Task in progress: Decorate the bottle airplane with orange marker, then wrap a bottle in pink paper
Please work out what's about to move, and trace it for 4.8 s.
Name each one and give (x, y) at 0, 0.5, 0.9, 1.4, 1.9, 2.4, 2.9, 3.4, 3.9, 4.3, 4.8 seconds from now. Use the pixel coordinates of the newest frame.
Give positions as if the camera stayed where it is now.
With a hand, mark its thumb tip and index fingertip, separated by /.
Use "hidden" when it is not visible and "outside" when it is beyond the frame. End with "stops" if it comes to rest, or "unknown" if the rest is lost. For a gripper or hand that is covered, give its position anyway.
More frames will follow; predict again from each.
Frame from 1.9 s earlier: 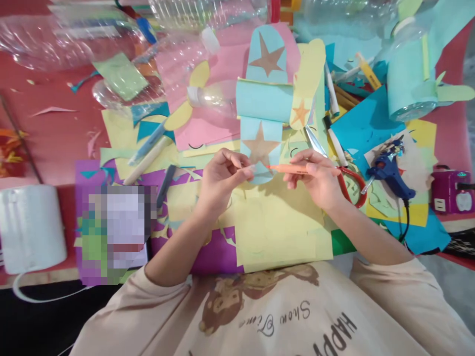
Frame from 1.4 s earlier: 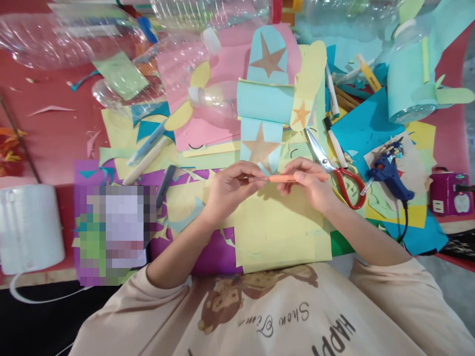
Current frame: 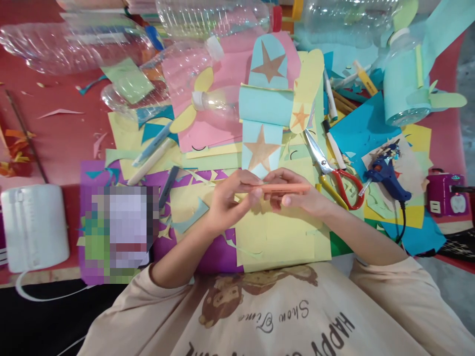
orange marker: (281, 188) (185, 171) (181, 173) stops
bottle airplane with orange stars on its wings: (263, 105) (263, 106) (272, 101) (283, 73) (337, 49) stops
pink paper sheet: (226, 79) (226, 79) (226, 79) (226, 79) (226, 79) (226, 79) (226, 79) (240, 92) (241, 92) (246, 81) (242, 122)
clear plastic bottle with white cap: (162, 77) (162, 77) (162, 77) (162, 77) (162, 77) (162, 77) (162, 77) (162, 77) (167, 82) (171, 75) (178, 70)
left hand: (258, 189)/(257, 188) (189, 199)/(193, 179) (201, 194)/(205, 176) (243, 185)/(249, 172) (250, 175)/(252, 155) (254, 167)/(252, 149) (246, 165)/(244, 149) (248, 166)/(245, 147) (252, 167)/(248, 145) (249, 164)/(244, 136) (229, 193)/(248, 167)
right hand: (280, 201)/(268, 185) (296, 137)/(312, 90) (304, 129)/(315, 96) (320, 99)/(337, 59) (288, 143)/(271, 138) (280, 157)/(264, 147) (277, 156)/(266, 144) (275, 144)/(261, 136) (269, 134)/(261, 136) (285, 114)/(270, 114) (292, 170)/(277, 170)

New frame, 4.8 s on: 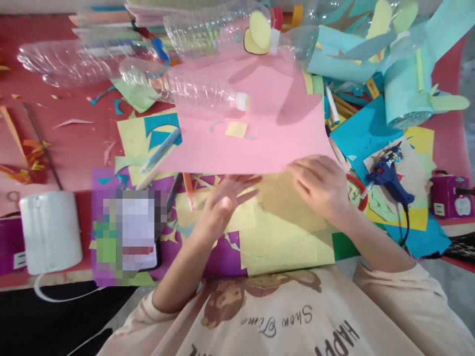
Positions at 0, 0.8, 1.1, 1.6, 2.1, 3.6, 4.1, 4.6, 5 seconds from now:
pink paper sheet: (246, 133) (272, 187) (268, 189) (244, 174) (252, 183) (266, 181) (266, 180) (261, 183) (262, 183)
left hand: (234, 199)/(251, 172) (271, 222)/(265, 232) (267, 226)/(262, 236) (243, 220)/(236, 244) (254, 227)/(255, 239) (263, 212)/(270, 198) (265, 214)/(270, 193) (262, 217)/(253, 185) (258, 231)/(257, 195)
right hand: (294, 175)/(279, 174) (258, 139)/(243, 137) (293, 120)/(283, 104) (315, 171)/(317, 148) (299, 166)/(299, 142) (319, 176)/(311, 181) (299, 168)/(295, 145) (282, 226)/(274, 196) (284, 223)/(275, 197)

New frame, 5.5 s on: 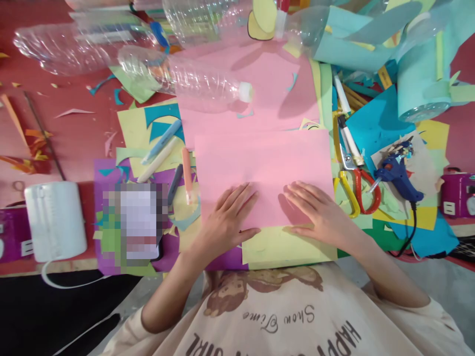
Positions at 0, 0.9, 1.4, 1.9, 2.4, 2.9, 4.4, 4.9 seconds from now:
pink paper sheet: (263, 178) (261, 177) (261, 173) (260, 167) stops
left hand: (257, 227)/(261, 193) (234, 198)/(233, 202) (248, 195)/(248, 179) (244, 191)/(244, 172) (244, 188)/(245, 167) (244, 187)/(244, 165) (248, 191)/(241, 164) (251, 192)/(242, 164)
right hand: (289, 224)/(286, 191) (299, 214)/(282, 204) (282, 204)/(271, 186) (281, 189)/(275, 168) (280, 185)/(273, 167) stops

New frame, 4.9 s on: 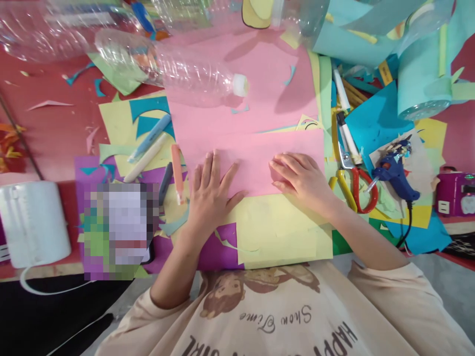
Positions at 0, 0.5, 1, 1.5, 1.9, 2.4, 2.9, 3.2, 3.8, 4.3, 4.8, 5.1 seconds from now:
pink paper sheet: (254, 164) (255, 165) (256, 163) (255, 165) (255, 164) (254, 164) (256, 166) (255, 165) (256, 166) (258, 165) (267, 169) (279, 160)
left hand: (246, 191)/(237, 162) (247, 191)/(238, 162) (248, 191)/(238, 162) (247, 191)/(239, 162) (246, 191)/(238, 162) (244, 191)/(245, 167) (228, 215)/(237, 201) (212, 219)/(220, 205) (208, 224)/(214, 205) (207, 221)/(213, 206) (206, 220)/(218, 208) (244, 210)/(253, 191)
right hand: (275, 181)/(270, 164) (274, 187)/(265, 179) (269, 200)/(265, 200) (308, 196)/(296, 192) (334, 195)/(322, 190) (289, 215)/(277, 201) (292, 212)/(282, 202) (310, 205)/(302, 196) (323, 198)/(319, 188) (328, 193)/(334, 170) (328, 196)/(328, 180) (333, 202)/(334, 188)

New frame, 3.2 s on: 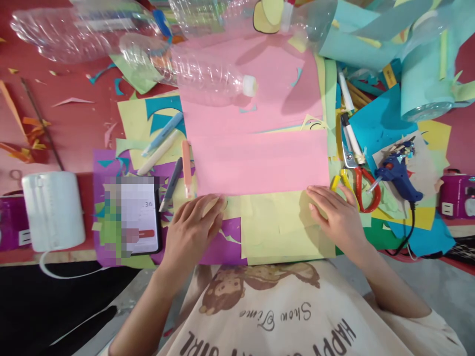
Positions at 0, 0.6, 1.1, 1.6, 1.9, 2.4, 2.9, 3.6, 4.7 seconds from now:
pink paper sheet: (260, 162) (261, 163) (263, 163) (272, 167) (283, 158) (275, 187) (289, 196) (291, 143) (236, 111)
left hand: (218, 213)/(226, 200) (214, 217)/(220, 200) (213, 215)/(218, 201) (212, 213)/(224, 203) (249, 204)/(258, 187) (260, 189)/(263, 166) (292, 205)/(294, 164) (239, 169)/(247, 156) (227, 154)/(224, 148)
right hand: (312, 203)/(305, 193) (325, 196)/(322, 186) (330, 191)/(337, 169) (331, 194)/(331, 179) (335, 200)/(337, 186) (344, 249)/(288, 222) (305, 175)/(278, 166) (325, 134)/(315, 131) (299, 162)/(287, 149)

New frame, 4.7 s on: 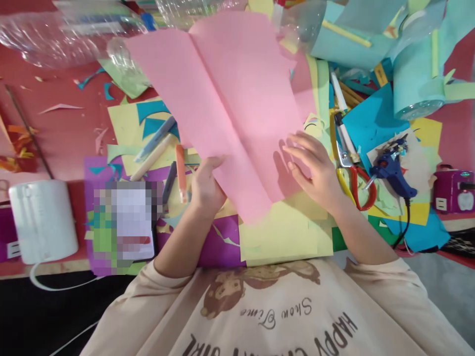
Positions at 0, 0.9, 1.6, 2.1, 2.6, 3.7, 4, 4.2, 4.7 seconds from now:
pink paper sheet: (230, 114) (217, 111) (211, 105) (201, 103) (153, 86) (161, 88) (162, 87) (163, 87) (157, 86)
scissors with red and yellow handles: (344, 160) (346, 161) (355, 161) (356, 172) hidden (310, 206) stops
left hand: (222, 157)/(218, 151) (222, 160)/(219, 152) (214, 155)/(212, 146) (205, 149)/(198, 141) (176, 148)/(170, 132) (171, 149)/(181, 144) (174, 149)/(180, 137) (174, 150)/(178, 133) (173, 148)/(174, 129)
right hand: (294, 163)/(282, 151) (343, 192)/(357, 168) (358, 187)/(353, 168) (420, 212)/(337, 193) unknown

